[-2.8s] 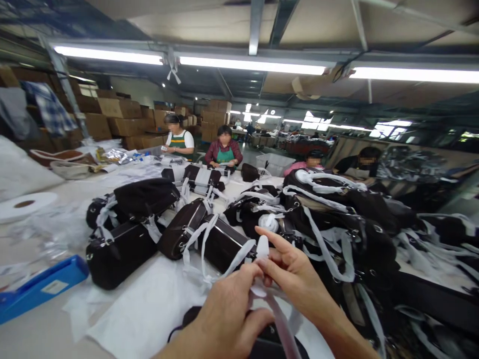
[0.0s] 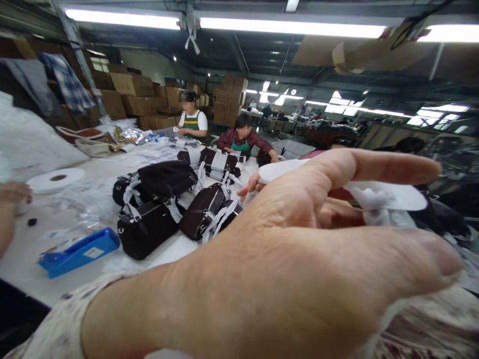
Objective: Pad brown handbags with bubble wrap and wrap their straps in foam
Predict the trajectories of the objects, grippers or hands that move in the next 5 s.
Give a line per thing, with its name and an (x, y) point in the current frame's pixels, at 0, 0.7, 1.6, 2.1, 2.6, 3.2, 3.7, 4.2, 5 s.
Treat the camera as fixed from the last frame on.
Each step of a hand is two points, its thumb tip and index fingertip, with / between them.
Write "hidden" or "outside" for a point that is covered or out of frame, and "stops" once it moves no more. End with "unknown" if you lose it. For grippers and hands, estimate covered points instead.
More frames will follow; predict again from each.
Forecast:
dark brown handbag with foam-wrapped handles: (279, 329) (233, 266) (233, 263) (282, 264) (272, 282) (253, 273) (255, 280) (262, 282) (259, 284)

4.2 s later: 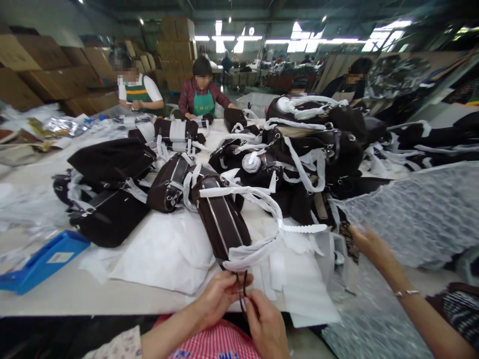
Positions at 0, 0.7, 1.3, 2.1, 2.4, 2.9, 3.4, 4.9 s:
left hand: (243, 278)/(246, 273) (244, 270)/(250, 274) (240, 264)/(244, 282) (244, 282)/(242, 293) (236, 270)/(242, 272) (246, 285)/(256, 275) (250, 274)/(250, 276) (249, 254)/(250, 259)
right hand: (247, 300)/(242, 306) (257, 272)/(256, 279) (237, 266)/(240, 276) unknown

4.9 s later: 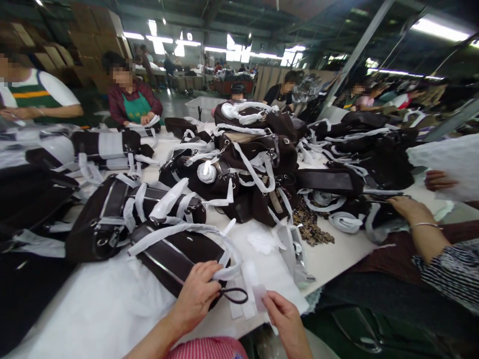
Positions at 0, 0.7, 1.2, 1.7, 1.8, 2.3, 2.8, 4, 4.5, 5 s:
dark brown handbag with foam-wrapped handles: (178, 257) (176, 261) (175, 259) (176, 259) (176, 259) (178, 261) (178, 261) (178, 262) (178, 260) (183, 270)
small white foam sleeve: (260, 297) (262, 318) (259, 329) (246, 318) (246, 319) (251, 329) (265, 325) (246, 326) (235, 325) (231, 323)
left hand: (217, 289)/(219, 295) (218, 291)/(218, 297) (213, 292)/(217, 299) (215, 294)/(218, 298) (220, 297)/(223, 297) (233, 303)/(239, 309) (232, 312)/(236, 314) (231, 317)/(235, 320) (211, 314)/(224, 302) unknown
right hand: (262, 294)/(259, 303) (260, 313)/(260, 325) (256, 328)/(266, 337) (241, 310)/(239, 320) (243, 310)/(239, 319) (247, 317)/(247, 329) (264, 325)/(261, 329) (242, 322)/(241, 333) (222, 308)/(227, 318) (219, 295)/(226, 307)

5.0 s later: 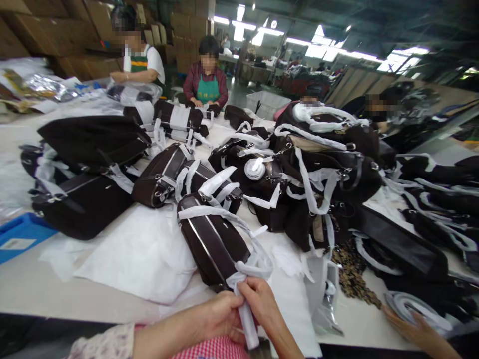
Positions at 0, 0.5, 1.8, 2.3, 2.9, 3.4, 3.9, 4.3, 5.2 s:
dark brown handbag with foam-wrapped handles: (213, 244) (208, 255) (168, 288) (169, 293) (173, 293) (178, 288) (183, 281) (186, 275) (188, 271)
small white foam sleeve: (245, 314) (211, 312) outside outside outside outside outside outside (159, 358)
right hand: (239, 284)/(243, 298) (245, 322)/(246, 328) (201, 321)/(187, 336) outside outside outside outside (163, 358)/outside outside

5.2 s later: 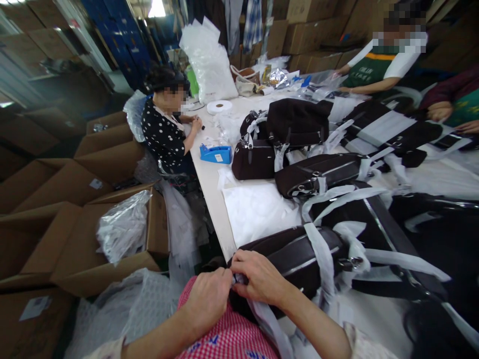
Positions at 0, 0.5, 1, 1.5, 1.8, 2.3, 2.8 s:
small white foam sleeve: (237, 279) (237, 280) (224, 286) (234, 279) (242, 273) (240, 275) (236, 280)
left hand: (223, 286)/(228, 289) (229, 281)/(229, 287) (231, 277)/(230, 293) (232, 278)/(231, 282) (230, 281)/(232, 286) (235, 273)/(233, 284) (232, 280)/(233, 288)
right hand: (233, 287)/(233, 280) (235, 292)/(233, 279) (235, 283)/(234, 281) (236, 281)/(237, 281) (240, 278)/(238, 278) (238, 281)/(239, 278) (239, 282)/(238, 280)

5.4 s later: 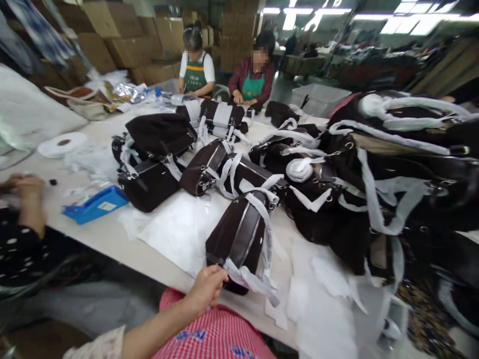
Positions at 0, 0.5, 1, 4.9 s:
dark brown handbag with foam-wrapped handles: (241, 237) (229, 239) (221, 236) (217, 270)
small white foam sleeve: (225, 270) (219, 281) (207, 275) (188, 293)
left hand: (230, 272)/(222, 280) (220, 276)/(215, 291) (204, 272)/(205, 288) unknown

